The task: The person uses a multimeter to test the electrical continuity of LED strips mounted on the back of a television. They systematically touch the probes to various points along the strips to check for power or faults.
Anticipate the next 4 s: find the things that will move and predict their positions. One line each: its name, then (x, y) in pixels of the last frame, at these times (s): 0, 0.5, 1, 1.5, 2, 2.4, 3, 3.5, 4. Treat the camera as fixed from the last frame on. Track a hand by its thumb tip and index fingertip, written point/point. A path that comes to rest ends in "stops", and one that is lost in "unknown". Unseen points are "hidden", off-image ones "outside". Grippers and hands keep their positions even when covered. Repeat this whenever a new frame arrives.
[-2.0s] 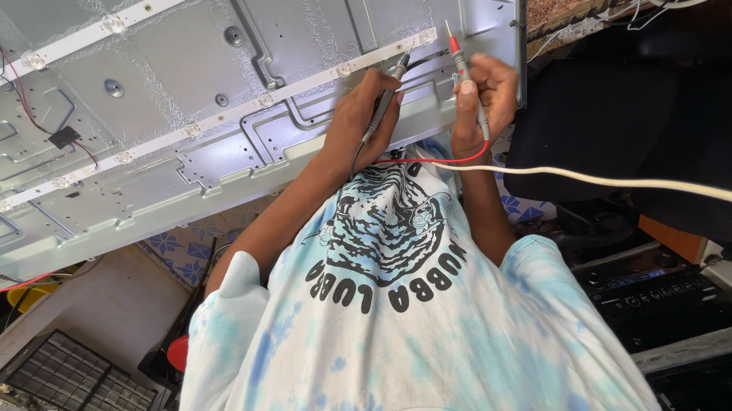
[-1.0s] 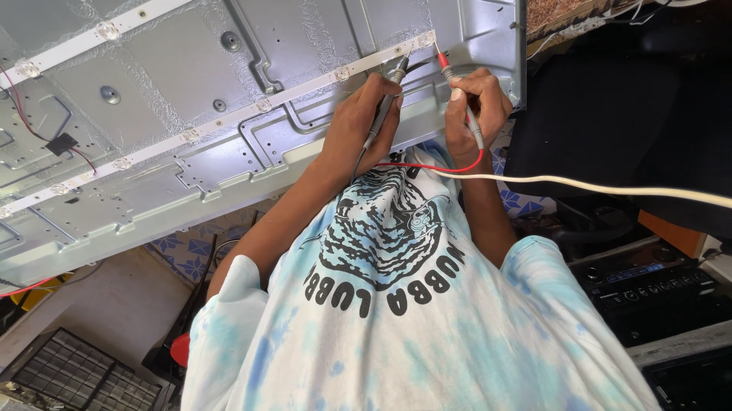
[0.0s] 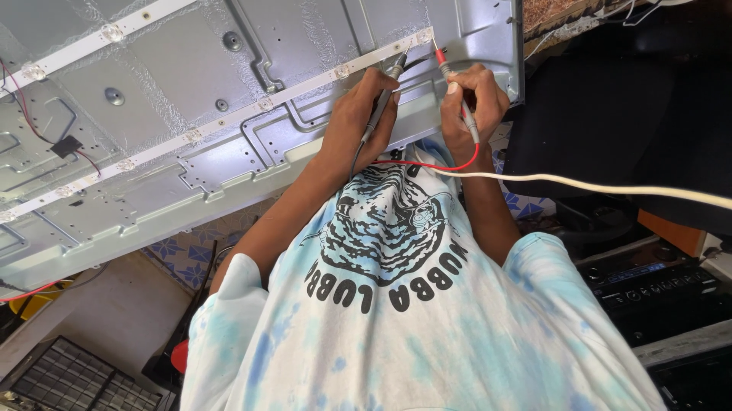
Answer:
right hand: (456, 82)/(451, 82) (455, 78)/(450, 78) (454, 78)/(450, 77) (454, 73)/(448, 76) (457, 66)/(449, 70) stops

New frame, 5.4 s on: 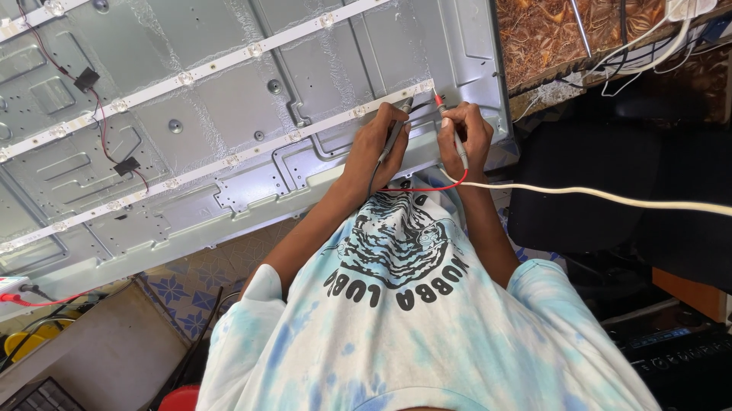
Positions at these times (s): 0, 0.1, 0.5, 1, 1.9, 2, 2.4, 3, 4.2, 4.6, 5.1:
red-tipped grey test probe: (452, 128) (452, 128) (451, 129) (452, 128) (450, 127) (450, 126) (450, 127) (470, 127) (403, 143) stops
black-tipped grey test probe: (395, 131) (395, 130) (395, 129) (395, 128) (392, 130) (391, 129) (392, 128) (358, 153) (326, 157) stops
left hand: (405, 127)/(408, 121) (405, 127)/(408, 121) (405, 127)/(408, 121) (404, 125)/(408, 120) (402, 124)/(405, 118) (402, 124)/(405, 118) (402, 123)/(405, 118) (372, 144)/(369, 132) (333, 142)/(335, 145) stops
right hand: (449, 118)/(444, 119) (448, 118)/(443, 119) (447, 118)/(443, 120) (447, 118)/(442, 119) (446, 117)/(442, 119) (446, 117)/(443, 119) (446, 117)/(442, 118) (467, 125)/(477, 110) (393, 140)/(393, 138) stops

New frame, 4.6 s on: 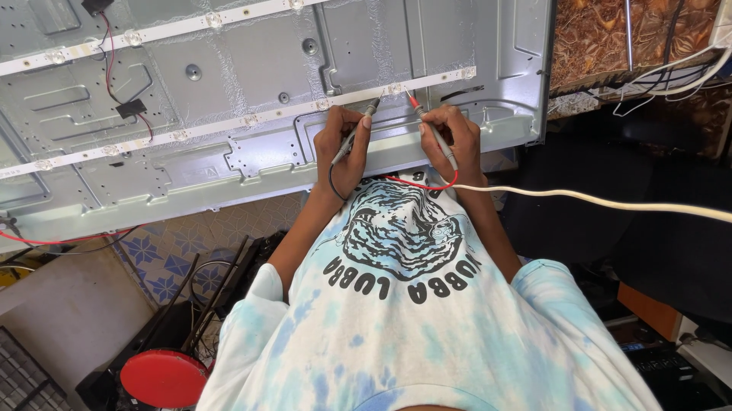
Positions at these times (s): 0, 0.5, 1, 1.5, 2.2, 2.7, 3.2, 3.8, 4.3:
red-tipped grey test probe: (433, 129) (434, 128) (444, 125) (366, 127) (235, 262) (90, 286) outside outside outside
black-tipped grey test probe: (353, 131) (354, 131) (352, 136) (291, 192) (181, 364) outside outside outside outside
left hand: (364, 116)/(364, 121) (364, 116)/(363, 121) (363, 122)/(362, 120) (296, 185)/(294, 175) (173, 365)/(181, 343) outside/(158, 398) outside/(45, 404) outside outside
right hand: (425, 123)/(423, 120) (426, 121)/(425, 120) (432, 116)/(438, 106) (352, 131)/(355, 117) (221, 266)/(214, 264) (90, 302)/(73, 290) outside outside outside

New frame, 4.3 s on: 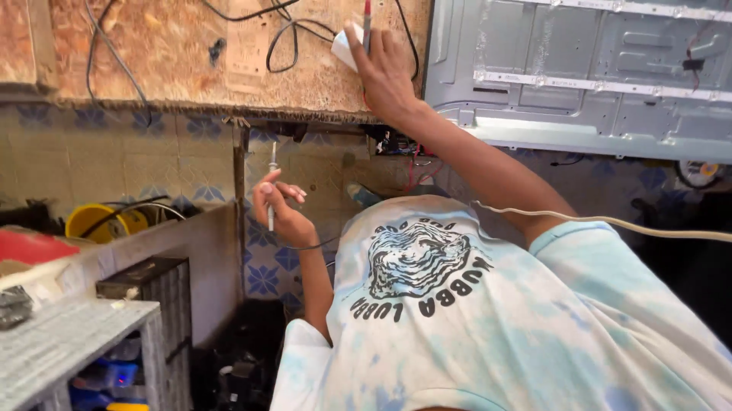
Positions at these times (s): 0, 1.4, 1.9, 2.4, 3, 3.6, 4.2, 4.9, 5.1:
red-tipped grey test probe: (367, 27) outside outside outside outside outside outside outside outside
black-tipped grey test probe: (271, 194) (708, 51) (710, 29) (706, 32) (710, 33) (711, 33) (706, 34) (714, 29) (714, 28)
white LED backlight tester box: (350, 47) (310, 76) (310, 76) (310, 76) (310, 76) (310, 76) (310, 76) hidden hidden
left hand: (265, 185)/(282, 173) (725, 39)/(718, 36) outside/(714, 23) outside/(711, 25) outside/(715, 30) outside/(718, 28) outside/(716, 28) outside/(725, 27) outside/(726, 27)
right hand: (373, 66)/(346, 27) outside outside outside/(730, 49) outside/(730, 49) (730, 55)/(727, 49) outside outside outside

